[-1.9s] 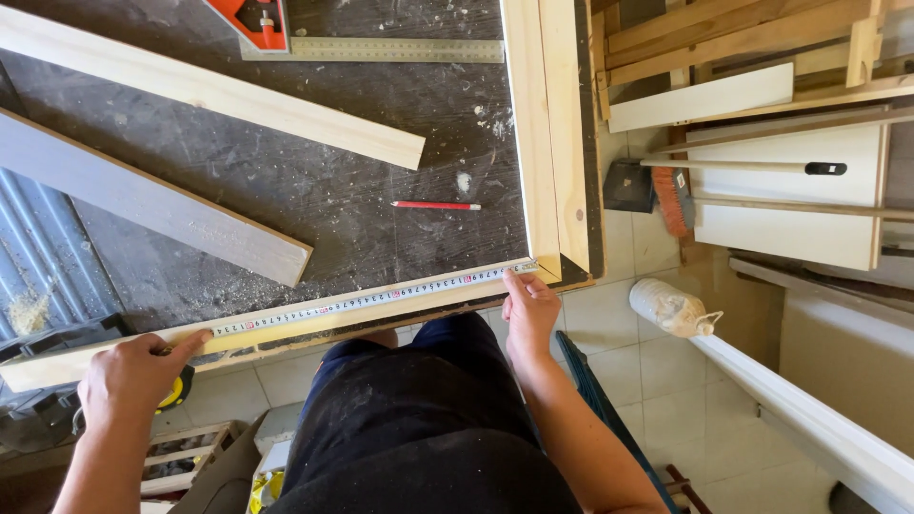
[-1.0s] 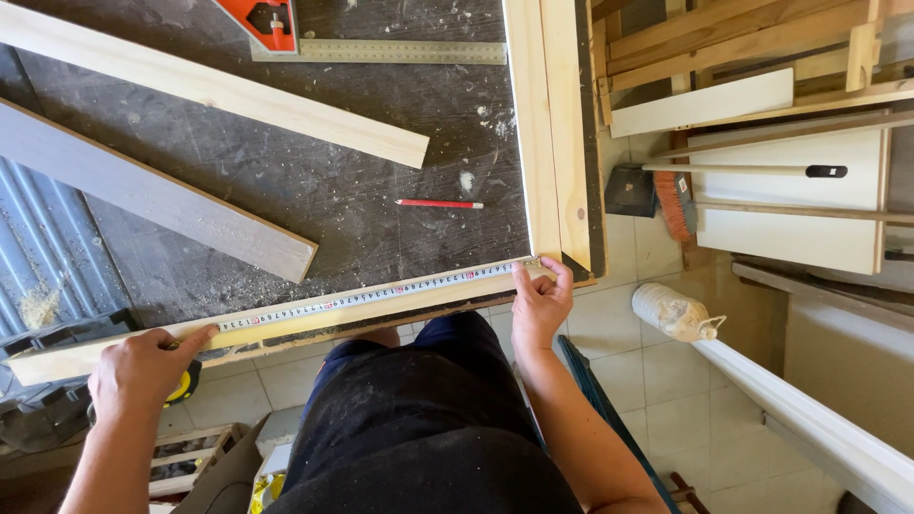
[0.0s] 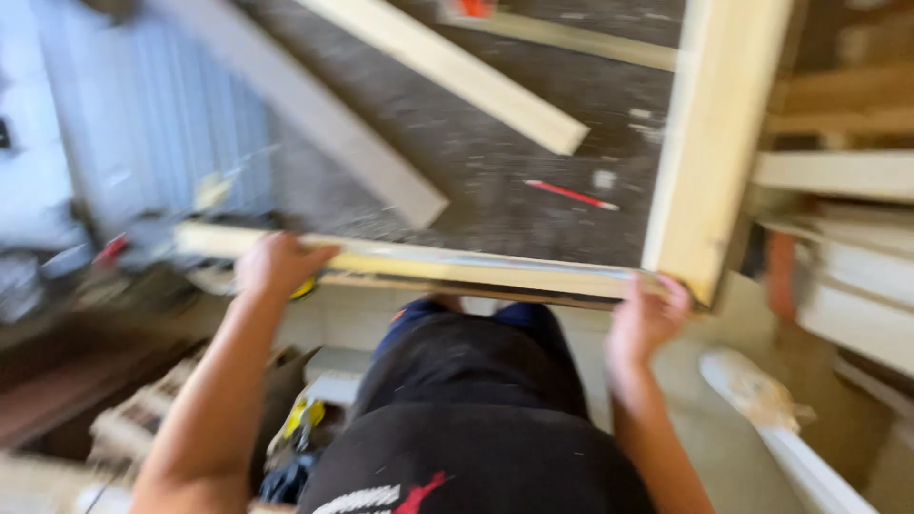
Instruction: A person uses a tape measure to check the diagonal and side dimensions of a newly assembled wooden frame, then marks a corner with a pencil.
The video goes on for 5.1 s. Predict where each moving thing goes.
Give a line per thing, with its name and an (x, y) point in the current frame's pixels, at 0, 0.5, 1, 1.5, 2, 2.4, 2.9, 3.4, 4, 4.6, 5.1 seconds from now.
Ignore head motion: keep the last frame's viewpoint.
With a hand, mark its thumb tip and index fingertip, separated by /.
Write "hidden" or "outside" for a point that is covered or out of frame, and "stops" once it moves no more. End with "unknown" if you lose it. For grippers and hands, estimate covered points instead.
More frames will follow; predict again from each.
yellow and black tape measure: (301, 286) (321, 278) (323, 272) (322, 276) (320, 282) (332, 281) stops
left hand: (338, 250)/(300, 275) (360, 241)/(319, 257) (359, 239)/(315, 254) (357, 245)/(327, 243) (358, 240)/(316, 270) (362, 238)/(321, 267) stops
right hand: (633, 276)/(657, 275) (656, 285)/(671, 291) (661, 289)/(673, 291) (664, 285)/(683, 283) (656, 287)/(668, 288) (660, 286)/(672, 287) (661, 285)/(673, 286) (662, 283)/(674, 285) (663, 285)/(678, 285) (656, 289)/(675, 289) (655, 289)/(677, 289)

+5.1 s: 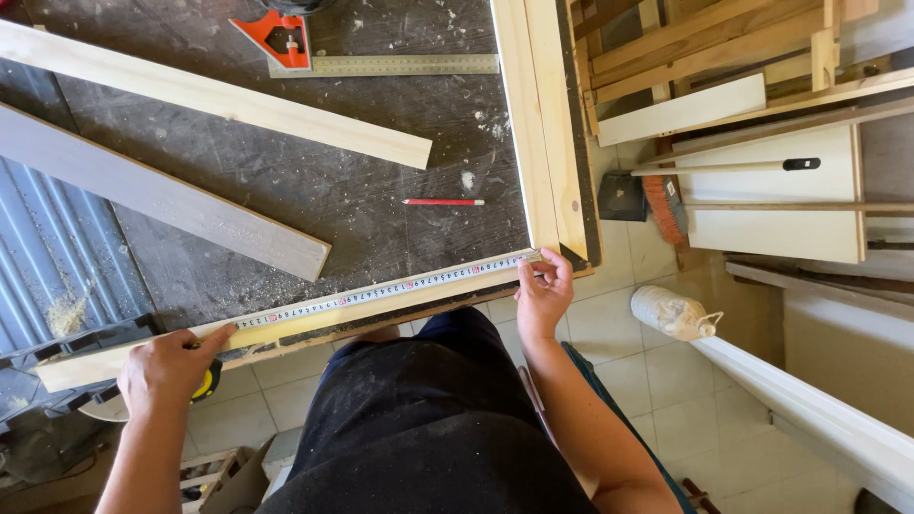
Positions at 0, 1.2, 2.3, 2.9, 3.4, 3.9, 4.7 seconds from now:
yellow and black tape measure: (206, 381) (207, 384) (209, 384) (207, 378) (203, 383) (220, 375) (229, 367)
red pencil: (443, 201) (443, 201) (443, 201) (443, 201) (443, 201) (440, 201) (427, 188)
left hand: (231, 323)/(204, 367) (232, 322)/(205, 370) (233, 323)/(201, 374) (230, 323)/(202, 366) (227, 331)/(198, 361) (234, 330)/(208, 340) (235, 330)/(211, 337)
right hand: (521, 260)/(538, 253) (519, 260)/(538, 251) (529, 273)/(532, 275) (500, 291)/(503, 298) (440, 215)/(434, 195) (446, 216)/(452, 198) (444, 207)/(439, 196)

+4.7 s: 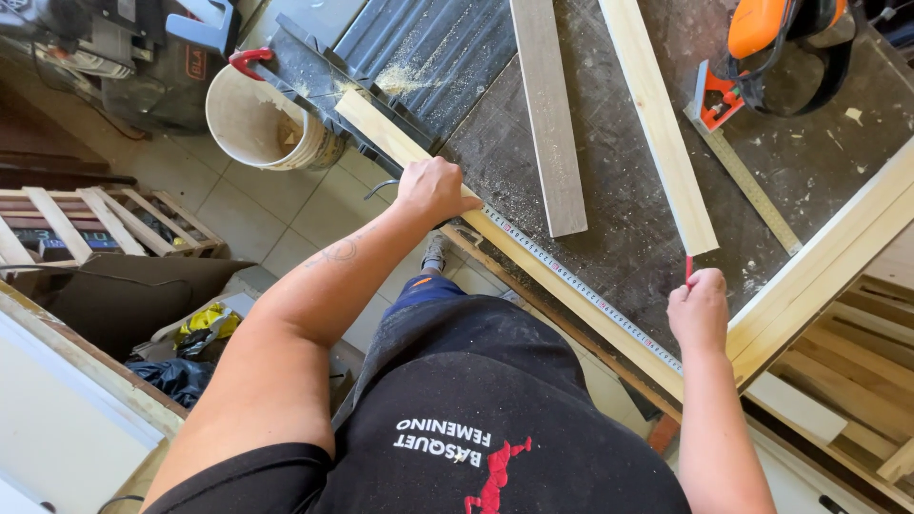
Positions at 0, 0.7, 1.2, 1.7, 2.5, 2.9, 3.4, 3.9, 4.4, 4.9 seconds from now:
red pencil: (690, 270) (526, 280) (507, 270) (505, 266) (505, 264) (505, 264) (506, 266) (516, 281) (508, 257) (506, 257)
right hand: (685, 292)/(693, 283) (507, 278)/(502, 277) (495, 275)/(494, 254) (495, 274)/(493, 248) (496, 272)/(493, 247) (497, 272)/(493, 247) (497, 275)/(493, 249) (507, 276)/(503, 254) stops

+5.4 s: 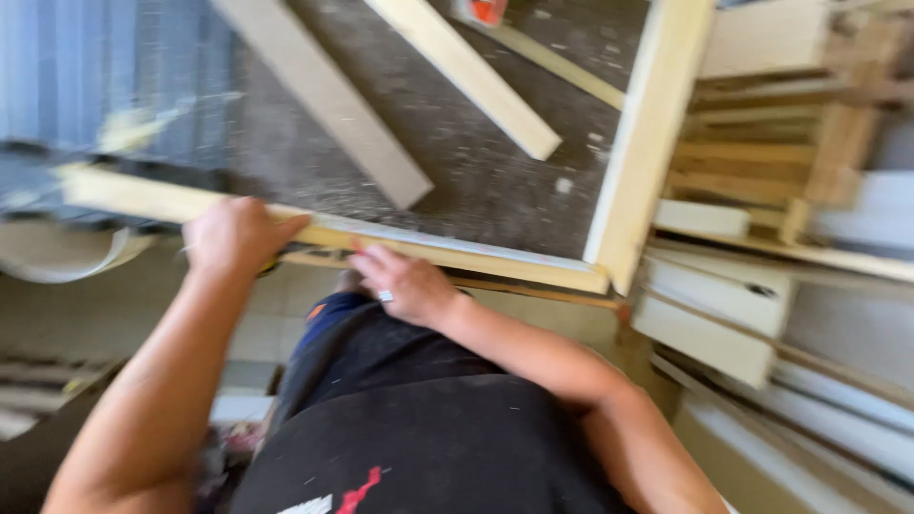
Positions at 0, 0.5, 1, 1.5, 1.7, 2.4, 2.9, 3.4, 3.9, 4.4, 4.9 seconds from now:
yellow and black tape measure: (269, 266) (291, 259) hidden hidden hidden hidden hidden hidden hidden hidden hidden
left hand: (307, 221)/(260, 231) (323, 225)/(285, 222) stops
right hand: (363, 284)/(348, 262) (370, 281)/(352, 265) (370, 282)/(354, 262) (372, 281)/(355, 259) (372, 282)/(355, 263) (372, 280)/(355, 262) (373, 280)/(356, 262) (373, 279)/(357, 265) (367, 293)/(357, 280) (370, 289)/(359, 276) (369, 285)/(357, 266)

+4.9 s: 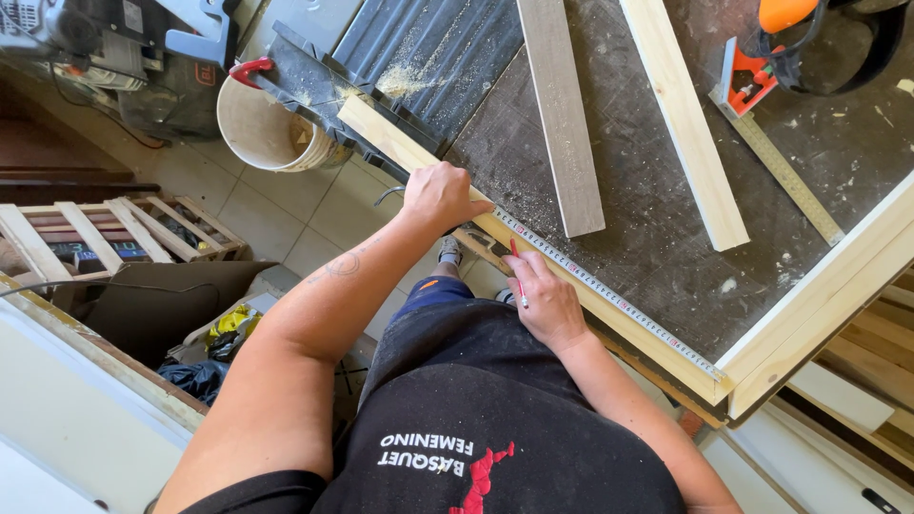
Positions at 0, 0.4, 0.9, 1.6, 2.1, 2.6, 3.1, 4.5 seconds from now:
yellow and black tape measure: hidden hidden hidden hidden hidden hidden (425, 218) (450, 117)
red pencil: (518, 273) (519, 271) (521, 272) (520, 272) (521, 273) (523, 273) (532, 288) (657, 245)
left hand: (490, 211)/(462, 196) (488, 211)/(462, 197) (488, 211)/(461, 197) (490, 210)/(462, 196) (490, 210)/(462, 196) (491, 211)/(462, 195) (476, 213)/(448, 201) (473, 84)/(459, 89)
right hand: (508, 282)/(503, 260) (509, 281)/(503, 260) (510, 280)/(504, 258) (509, 282)/(503, 260) (510, 283)/(503, 262) (512, 282)/(506, 262) (515, 294)/(508, 282) (624, 265)/(679, 237)

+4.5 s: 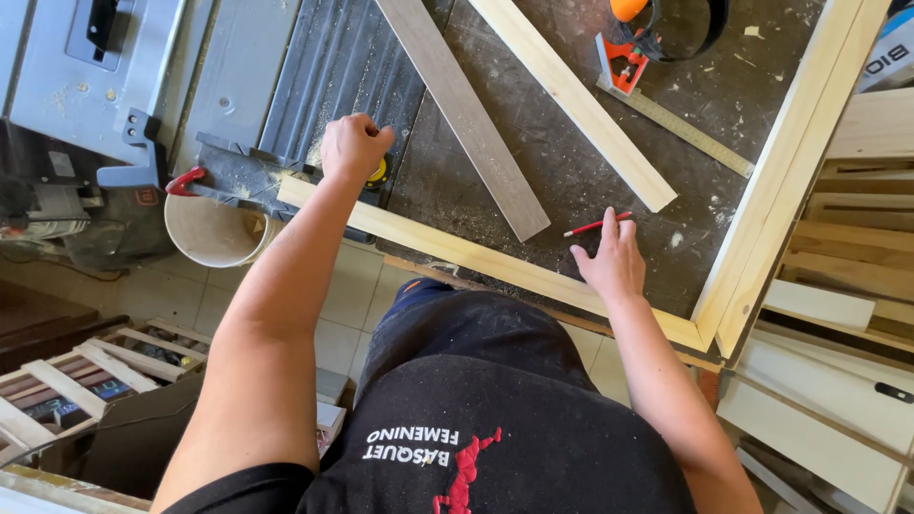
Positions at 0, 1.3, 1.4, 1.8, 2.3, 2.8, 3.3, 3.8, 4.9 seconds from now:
yellow and black tape measure: (374, 170) (366, 147) stops
long mitered pine strip: (801, 171) (801, 171) (801, 171) (818, 211) (894, 182) (829, 127) (505, 214) (475, 100) (507, 88)
left hand: (386, 136)/(376, 143) (423, 174)/(419, 164) (441, 183)/(437, 176) (481, 208)/(480, 206) (497, 229)/(494, 228) (547, 143)/(625, 65) (410, 259)/(395, 224) (497, 121)/(470, 104) (527, 95)/(498, 84)
right hand: (573, 251)/(610, 211) (737, 356)/(773, 328) (732, 353)/(765, 324) (742, 345)/(760, 327) (825, 327)/(796, 327) (898, 314)/(872, 361) outside/(892, 200) (509, 298)/(515, 274) (460, 265)/(480, 233)

